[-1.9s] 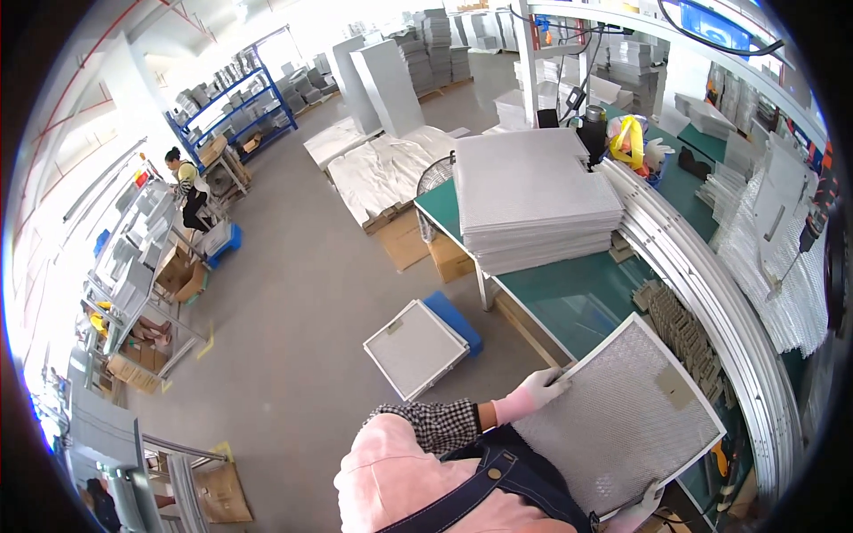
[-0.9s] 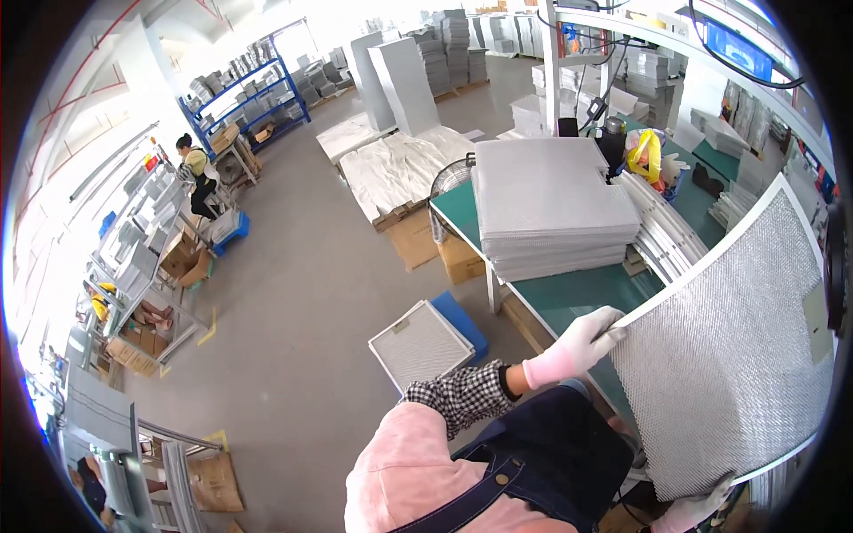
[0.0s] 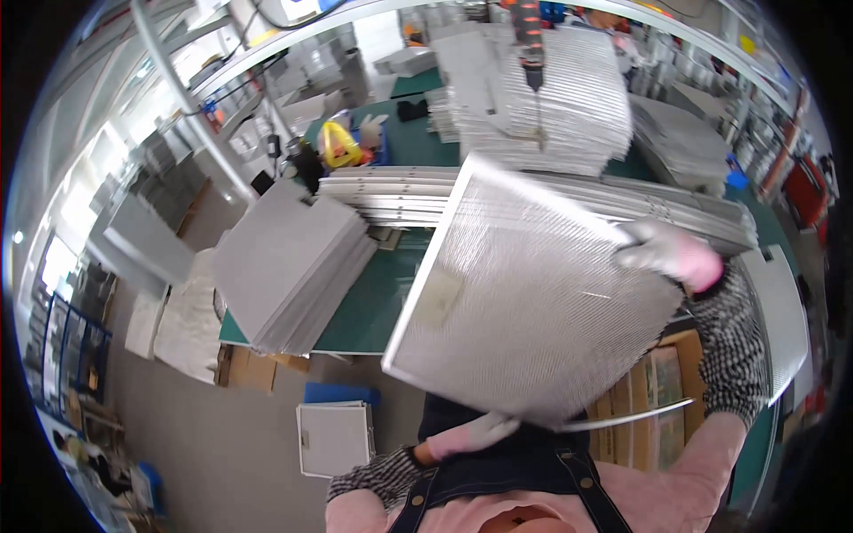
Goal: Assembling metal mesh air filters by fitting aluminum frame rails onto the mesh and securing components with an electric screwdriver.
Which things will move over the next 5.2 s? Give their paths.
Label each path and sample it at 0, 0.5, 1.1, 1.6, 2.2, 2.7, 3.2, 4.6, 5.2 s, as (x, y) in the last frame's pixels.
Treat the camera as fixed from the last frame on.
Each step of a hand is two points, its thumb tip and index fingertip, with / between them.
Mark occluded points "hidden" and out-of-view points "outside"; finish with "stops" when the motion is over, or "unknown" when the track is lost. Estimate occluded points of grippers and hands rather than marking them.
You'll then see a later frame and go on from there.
aluminum-framed mesh filter: (526, 293) (469, 367) (454, 384) (467, 372) (483, 375) (436, 380) (483, 313) (510, 358) (526, 362)
left hand: (510, 425)/(516, 401) (406, 299)/(403, 284) (423, 326)/(429, 314) (480, 307)/(474, 293) (524, 317)/(526, 304) (418, 319)/(411, 311) (388, 277)/(366, 240) (518, 294)/(502, 270) (482, 319)/(475, 304)
right hand: (612, 261)/(605, 249) (520, 295)/(516, 282) (480, 311)/(496, 308) (542, 299)/(552, 296) (554, 314)/(568, 322) (555, 425)/(557, 410) (593, 275)/(600, 247) (534, 285)/(538, 284) (601, 309)/(607, 302)

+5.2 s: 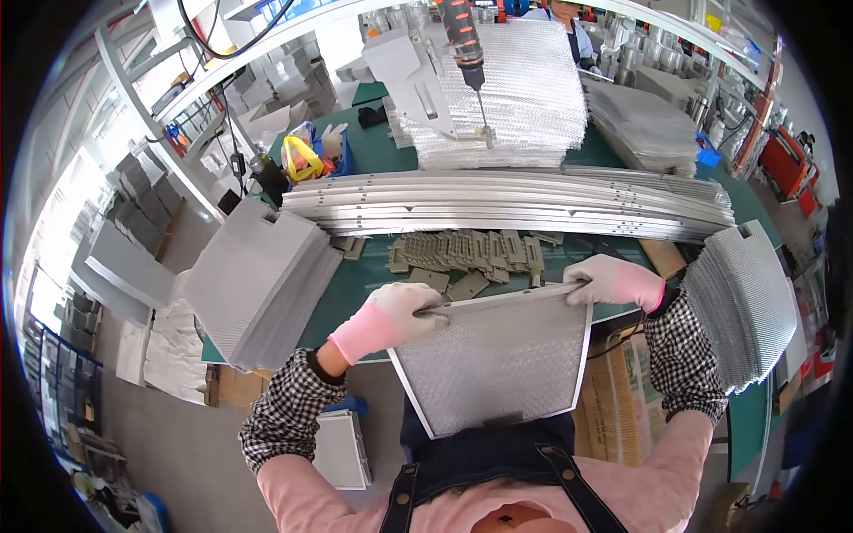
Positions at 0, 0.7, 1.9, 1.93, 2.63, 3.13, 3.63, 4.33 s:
aluminum-framed mesh filter: (493, 362) (485, 369) (477, 379) (479, 374) (472, 386) (383, 285) (343, 266) (331, 268)
small hammer: hidden hidden hidden hidden hidden (563, 283) (518, 210) (466, 169)
left hand: (444, 324)/(437, 309) (419, 329)/(411, 300) (396, 324)/(399, 312) (400, 322)/(403, 309) (405, 324)/(413, 318) (446, 195)/(437, 187) (470, 220)/(444, 183) (477, 210)/(453, 206)
right hand: (568, 302)/(574, 294) (489, 318)/(485, 304) (439, 321)/(438, 309) (443, 321)/(442, 309) (466, 338)/(430, 304) (538, 265)/(540, 261) (519, 228)/(510, 212) (506, 170)/(507, 152)

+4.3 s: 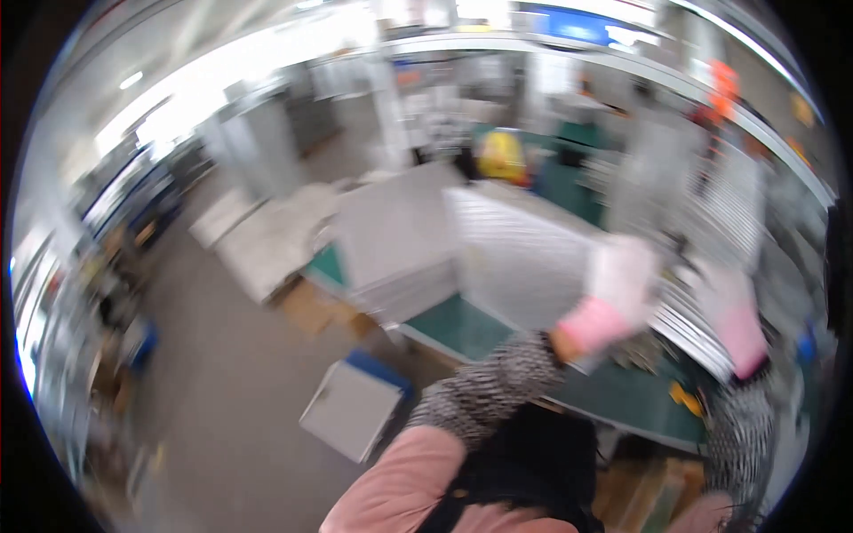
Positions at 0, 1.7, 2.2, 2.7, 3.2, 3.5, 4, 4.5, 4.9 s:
aluminum-framed mesh filter: (526, 266) (568, 265) (564, 273) (565, 265) (565, 268) (559, 273) (517, 332) (570, 351) (590, 376)
orange electric screwdriver with gray feeder: (700, 133) (732, 193) (743, 174) (726, 163) (761, 225) (719, 180) (794, 228) (719, 250) (722, 248)
small hammer: (680, 260) (687, 407) stops
left hand: (666, 295)/(650, 281) (684, 319)/(675, 294) (681, 307)/(681, 287) (678, 306)/(685, 288) (668, 313)/(668, 302) (673, 307)/(674, 288) (418, 265)/(408, 248) (443, 255)/(466, 246) (545, 288)/(552, 290)
right hand: (703, 279)/(707, 265) (781, 107)/(773, 128) unknown

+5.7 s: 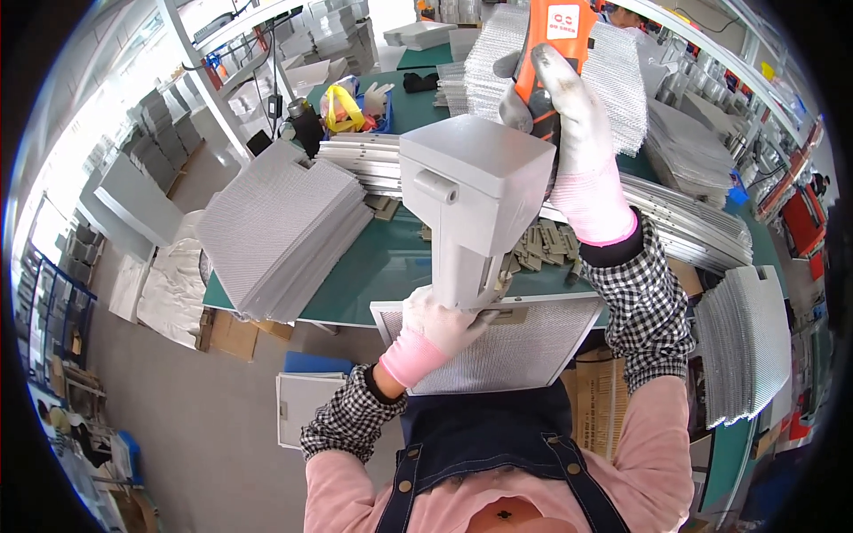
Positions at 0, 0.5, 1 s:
aluminum-framed mesh filter: (500, 346) (488, 384) (502, 361)
orange electric screwdriver with gray feeder: (507, 160) (516, 228) (475, 195)
left hand: (491, 313)/(494, 287) (478, 336)/(486, 300) (470, 328)/(469, 294)
right hand: (559, 51)/(506, 75) (488, 173)/(479, 195) (483, 135)/(479, 149)

